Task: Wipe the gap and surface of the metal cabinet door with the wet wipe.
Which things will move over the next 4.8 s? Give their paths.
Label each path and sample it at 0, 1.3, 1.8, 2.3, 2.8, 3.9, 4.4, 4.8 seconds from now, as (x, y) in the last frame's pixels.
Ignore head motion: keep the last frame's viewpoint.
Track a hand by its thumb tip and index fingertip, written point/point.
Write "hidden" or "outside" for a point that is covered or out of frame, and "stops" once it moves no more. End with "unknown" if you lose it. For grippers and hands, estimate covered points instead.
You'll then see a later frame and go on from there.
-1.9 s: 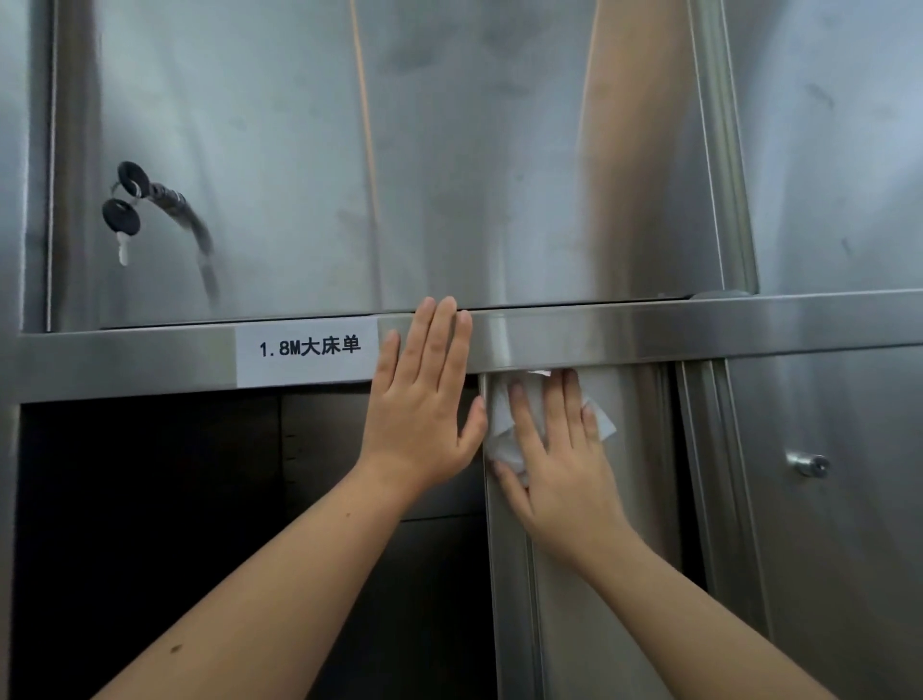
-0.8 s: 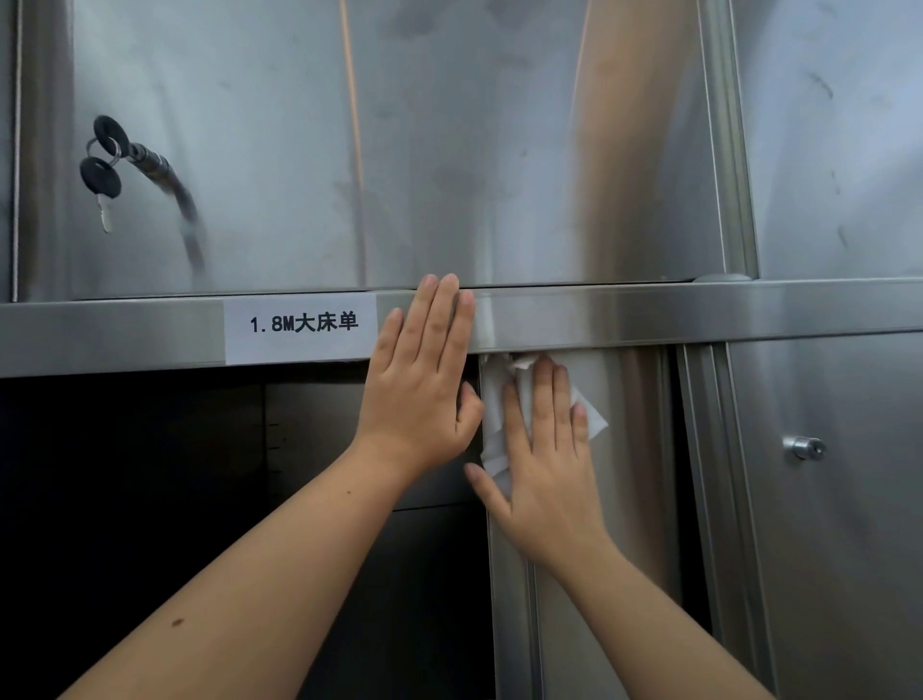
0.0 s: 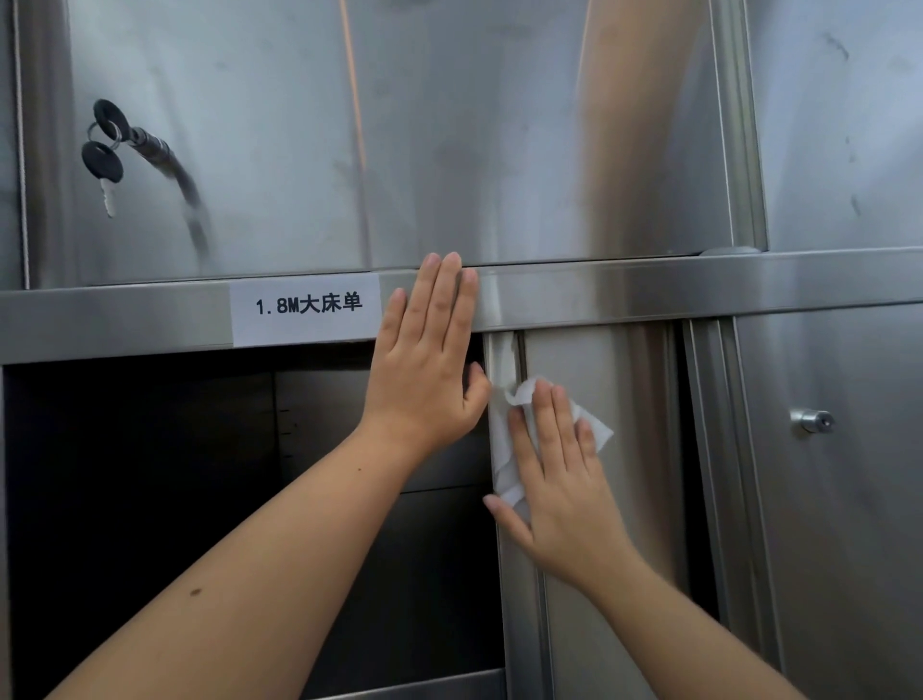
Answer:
white wet wipe: (545, 439) (562, 567) (567, 636) outside outside outside outside outside
left hand: (472, 359)/(459, 269) (498, 609)/(493, 531) outside/(497, 637) outside/(471, 665) outside/(473, 661) outside/(473, 661) stops
right hand: (485, 481)/(519, 403) (500, 602)/(528, 524) (506, 672)/(535, 590) outside/(545, 653) outside outside outside outside

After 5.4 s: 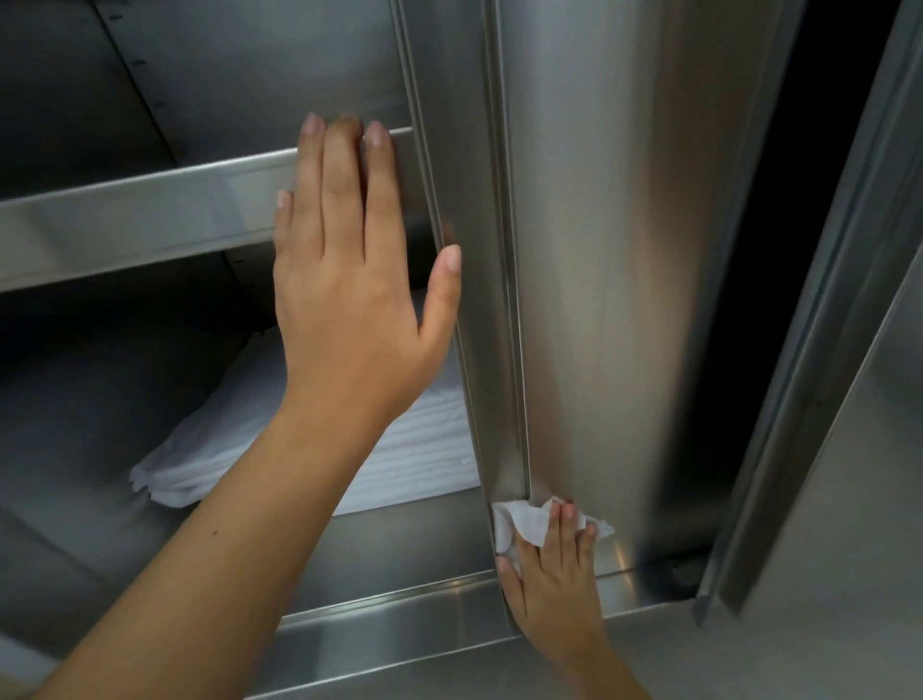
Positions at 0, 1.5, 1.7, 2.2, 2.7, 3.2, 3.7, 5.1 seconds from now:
white wet wipe: (548, 531) (542, 296) (538, 179) outside hidden hidden hidden hidden
left hand: (439, 227)/(356, 125) (410, 208)/(360, 141) (400, 202)/(362, 141) (413, 217)/(374, 168) (418, 229)/(380, 187) (416, 189)/(401, 193) (422, 211)/(410, 206) (415, 232)/(389, 186)
right hand: (510, 543)/(530, 488) (467, 330)/(493, 274) (459, 238)/(487, 158) outside unknown

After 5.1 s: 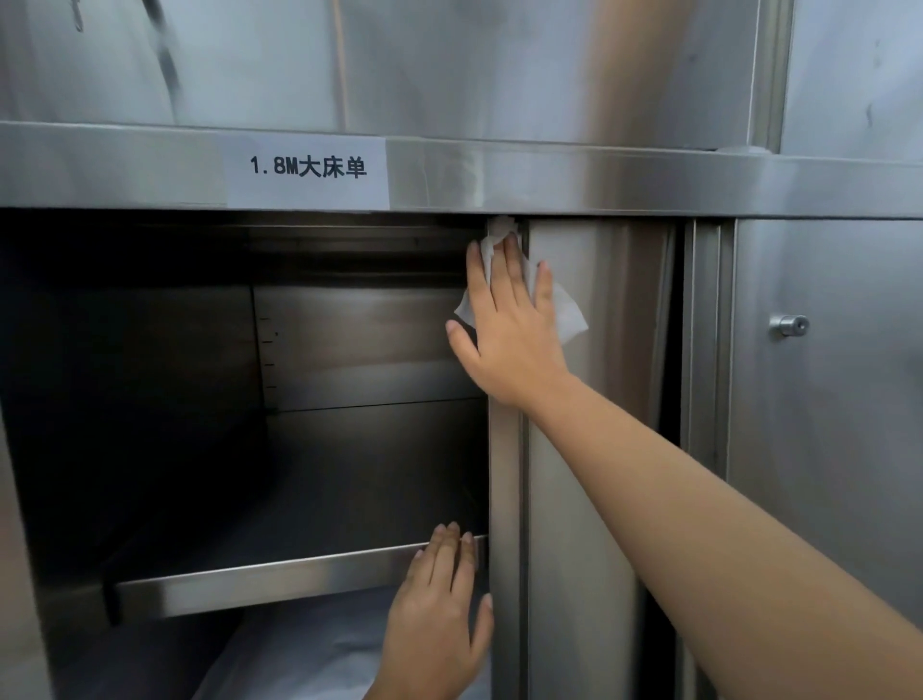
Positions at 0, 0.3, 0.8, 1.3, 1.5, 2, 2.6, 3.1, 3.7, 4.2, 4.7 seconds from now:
white wet wipe: (516, 292) (516, 333) (516, 391) (516, 457) (515, 479) (515, 524) (514, 595) (513, 647) outside outside outside
left hand: (485, 603)/(464, 555) (482, 603)/(464, 551) (445, 601)/(442, 539) (439, 602)/(430, 541) (438, 603)/(431, 540) (433, 603)/(429, 540) (435, 631)/(422, 568) outside/(430, 668) outside outside outside
right hand: (451, 313)/(478, 237) (448, 352)/(477, 275) (450, 416)/(479, 345) (452, 485)/(479, 412) (451, 506)/(481, 436) (456, 543)/(483, 480) (455, 616)/(480, 548) (461, 668)/(483, 601) outside outside outside

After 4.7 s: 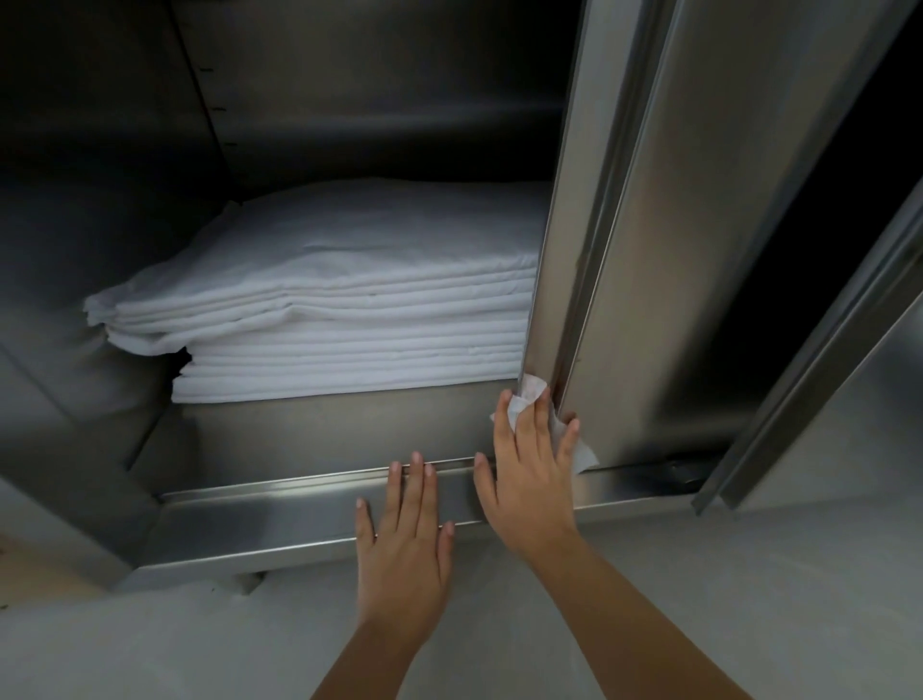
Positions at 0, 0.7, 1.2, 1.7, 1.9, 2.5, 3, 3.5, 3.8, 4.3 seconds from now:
white wet wipe: (541, 429) (541, 464) (533, 476) (529, 501) (530, 498) (525, 504) (529, 511) (539, 509) (532, 508) (624, 394)
left hand: (439, 499)/(422, 474) (443, 501)/(426, 483) (444, 499)/(425, 493) (445, 501)/(427, 498) (445, 502)/(426, 496) (444, 527)/(427, 493) (446, 522)/(427, 475) (439, 511)/(419, 455) (458, 519)/(437, 470) (548, 416)/(523, 348)
right hand: (487, 452)/(513, 409) (479, 478)/(503, 440) (472, 501)/(500, 464) (470, 535)/(499, 463) (481, 529)/(505, 476) (461, 535)/(490, 489) (490, 572)/(507, 509) (500, 586)/(503, 501) (513, 572)/(516, 503) (608, 412)/(593, 365)

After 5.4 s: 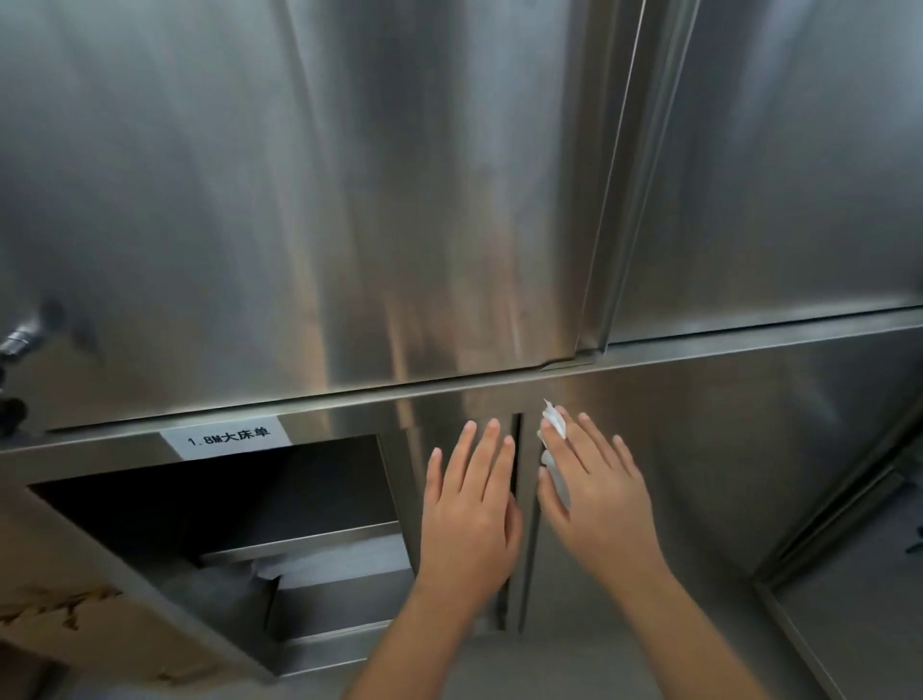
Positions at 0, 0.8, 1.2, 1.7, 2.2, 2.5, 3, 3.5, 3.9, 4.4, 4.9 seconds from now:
white wet wipe: (558, 445) (572, 406) (578, 418) (576, 417) (577, 412) (578, 422) (574, 430) (564, 421) (559, 435) (556, 441) (562, 433)
left hand: (502, 488)/(505, 439) (491, 461)/(496, 400) (520, 448)/(518, 400) (528, 447)/(515, 389) (526, 429)/(516, 383) (526, 427)/(517, 382) (528, 421)/(517, 384) (521, 433)/(518, 393) stops
right hand: (551, 460)/(550, 423) (567, 437)/(570, 381) (572, 472)/(567, 398) (558, 454)/(546, 403) (541, 437)/(554, 395) (538, 442)/(550, 399) (532, 450)/(552, 416) (524, 441)/(545, 406) (531, 460)/(544, 420) (532, 465)/(544, 426) (533, 453)/(546, 413)

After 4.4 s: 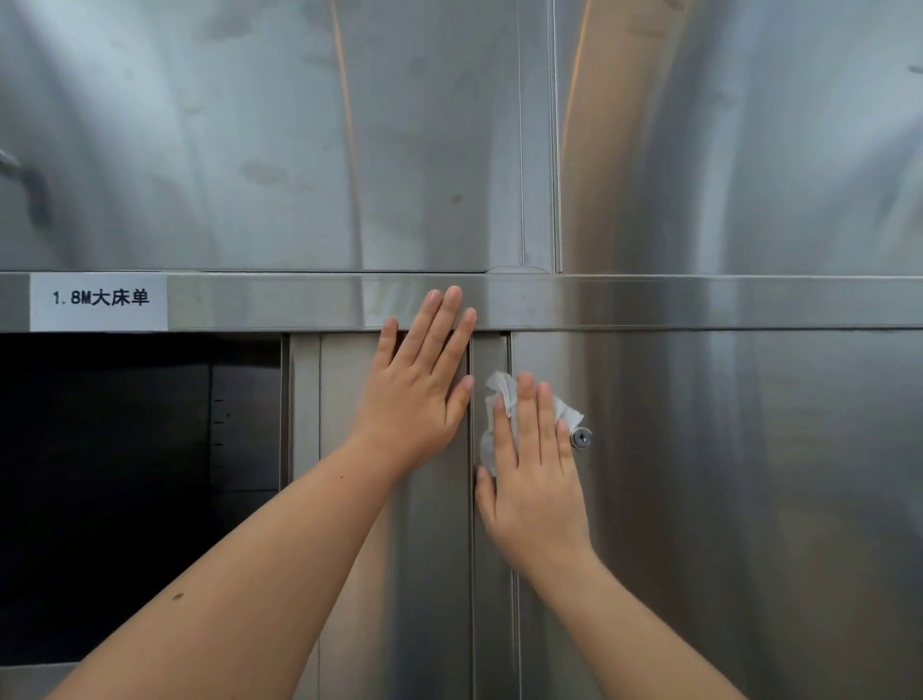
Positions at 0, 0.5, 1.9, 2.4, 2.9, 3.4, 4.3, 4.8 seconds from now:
white wet wipe: (525, 419) (531, 400) (533, 527) (538, 631) outside outside outside outside
left hand: (466, 372)/(462, 308) (466, 373)/(463, 307) (467, 559)/(456, 495) (468, 667)/(457, 597) outside outside outside outside
right hand: (492, 458)/(508, 399) (492, 434)/(507, 373) (498, 556)/(506, 493) (496, 662)/(507, 597) outside outside outside outside

